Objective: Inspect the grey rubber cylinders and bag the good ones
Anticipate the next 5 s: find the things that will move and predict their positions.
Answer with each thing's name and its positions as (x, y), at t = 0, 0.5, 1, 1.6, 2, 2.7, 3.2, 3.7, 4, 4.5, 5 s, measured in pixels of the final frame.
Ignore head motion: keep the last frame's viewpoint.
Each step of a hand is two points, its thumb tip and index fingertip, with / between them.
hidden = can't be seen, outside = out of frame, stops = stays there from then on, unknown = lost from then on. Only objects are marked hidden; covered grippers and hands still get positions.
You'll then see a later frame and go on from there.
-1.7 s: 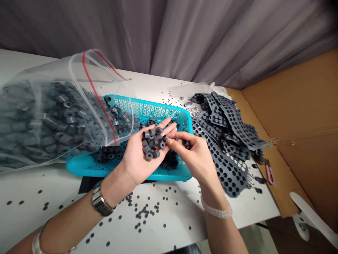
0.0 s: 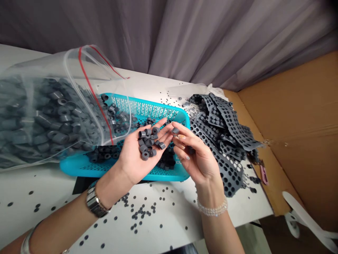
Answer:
grey rubber cylinder: (175, 131) (178, 131) (182, 130) (181, 136) (180, 135) (180, 137) hidden hidden hidden hidden hidden
grey rubber cylinder: (161, 145) (160, 145) (160, 145) (160, 145) (159, 144) (159, 144) (160, 144) (166, 137) (166, 132) stops
right hand: (180, 136)/(175, 123) (179, 134)/(183, 119) (183, 134)/(186, 119) (182, 142)/(180, 128) (183, 137)/(180, 122) (185, 146)/(183, 123) (188, 127)/(181, 131) (168, 140)/(166, 137) (169, 142)/(165, 128) (171, 138)/(173, 136) (171, 137)/(172, 135)

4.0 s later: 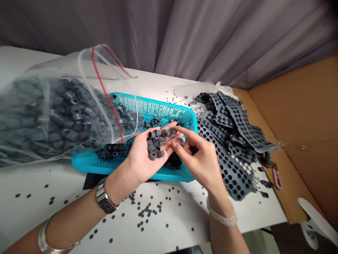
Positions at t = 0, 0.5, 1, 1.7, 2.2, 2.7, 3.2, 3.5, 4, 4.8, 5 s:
handful of grey rubber cylinders: (156, 143) (156, 144) (157, 144) (155, 143) (157, 144) (159, 146) (156, 145) (156, 145) (156, 144) (160, 149) (160, 148)
grey rubber cylinder: (173, 132) (176, 132) (175, 131) (196, 131) hidden hidden hidden hidden hidden hidden hidden
grey rubber cylinder: (165, 133) (166, 134) (165, 134) (173, 129) (176, 130) (181, 133) (195, 128) (197, 130) hidden hidden hidden
grey rubber cylinder: hidden hidden hidden hidden hidden hidden hidden hidden hidden (177, 139) (190, 138)
left hand: (161, 129)/(171, 120) (162, 127)/(174, 118) (162, 127)/(174, 118) (161, 127)/(172, 119) (163, 128)/(173, 120) (165, 130)/(174, 119) (163, 129)/(173, 121) (163, 128)/(173, 121) (162, 129)/(172, 120) (170, 133)/(180, 125) (169, 133)/(182, 125)
right hand: (176, 142)/(172, 128) (178, 138)/(180, 136) (178, 137)/(179, 134) (199, 132)/(204, 141) (195, 129)/(190, 124) (184, 138)/(180, 132) (200, 128)/(205, 142) (200, 129)/(206, 144) (205, 133)/(204, 138) (178, 137)/(176, 139) (189, 136)/(186, 138)

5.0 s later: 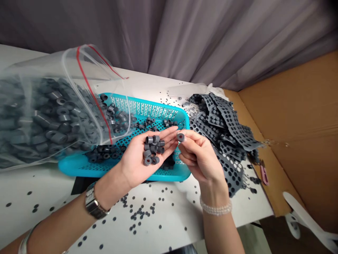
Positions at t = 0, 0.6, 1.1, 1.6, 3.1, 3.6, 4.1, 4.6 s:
grey rubber cylinder: (181, 138) (193, 131) hidden hidden hidden hidden hidden hidden
grey rubber cylinder: hidden hidden hidden (160, 141) (194, 127) hidden hidden hidden
left hand: (161, 134)/(174, 125) (160, 132)/(173, 126) (161, 133)/(172, 128) (162, 138)/(171, 129) (166, 136)/(176, 130) (161, 133)/(175, 127) (163, 131)/(174, 124) (168, 136)/(171, 127)
right hand: (180, 136)/(177, 138) (195, 130)/(193, 130) (199, 128)/(194, 125) (162, 146)/(158, 134) (198, 126)/(189, 126) (181, 134)/(176, 127) (171, 144)/(166, 137) (174, 143)/(170, 132)

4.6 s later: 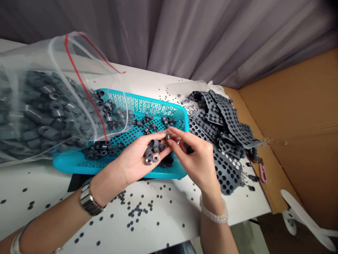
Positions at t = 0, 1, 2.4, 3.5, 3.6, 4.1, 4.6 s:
handful of grey rubber cylinders: (154, 151) (154, 151) (153, 144) (149, 143) stops
grey rubber cylinder: hidden hidden hidden (158, 136) (159, 137) (160, 141) (167, 138)
left hand: (166, 133)/(170, 124) (163, 133)/(165, 129) (152, 121)/(159, 118) (150, 120)/(164, 118) (151, 120)/(166, 117) stops
right hand: (172, 141)/(168, 129) (170, 137)/(168, 132) (161, 72)/(137, 79) (163, 141)/(157, 132) (165, 140)/(158, 135) (166, 144)/(161, 131) (171, 142)/(169, 138)

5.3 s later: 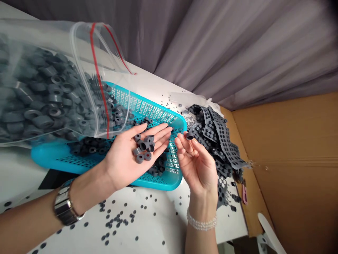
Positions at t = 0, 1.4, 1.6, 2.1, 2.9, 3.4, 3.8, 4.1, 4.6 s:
grey rubber cylinder: hidden (189, 142) (196, 155) hidden hidden hidden hidden hidden hidden
grey rubber cylinder: hidden hidden hidden hidden (156, 150) (159, 149) (165, 144) (177, 143) hidden
left hand: (151, 125)/(165, 124) (159, 134)/(172, 134) (158, 133)/(172, 133) (157, 131)/(170, 131) (153, 128)/(168, 129) (152, 124)/(168, 124) (151, 123)/(167, 123) (151, 124)/(167, 124) (153, 124)/(170, 126)
right hand: (191, 139)/(188, 136) (192, 141)/(190, 149) (193, 140)/(195, 154) (157, 157)/(156, 154) (161, 154)/(161, 149) (162, 152)/(161, 151) (164, 152)/(164, 141) (179, 143)/(175, 142) (160, 149)/(160, 142)

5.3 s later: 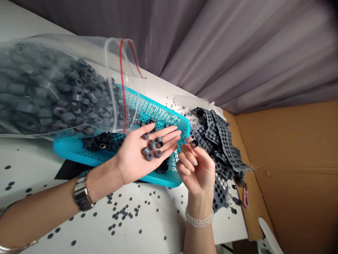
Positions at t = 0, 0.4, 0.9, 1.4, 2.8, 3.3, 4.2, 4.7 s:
grey rubber cylinder: (194, 144) (187, 147) hidden hidden hidden hidden hidden hidden
grey rubber cylinder: (158, 153) (158, 153) (158, 152) (170, 149) hidden hidden hidden hidden
grey rubber cylinder: hidden hidden hidden hidden (188, 142) (191, 156) hidden hidden
grey rubber cylinder: hidden hidden hidden hidden (159, 138) (160, 138) (164, 149) (192, 145)
right hand: (191, 144)/(190, 147) (189, 150)/(184, 145) (158, 155)/(155, 145) (175, 150)/(172, 147) (191, 143)/(189, 148) (188, 146)/(192, 154) (173, 148)/(169, 142) (193, 142)/(191, 150)

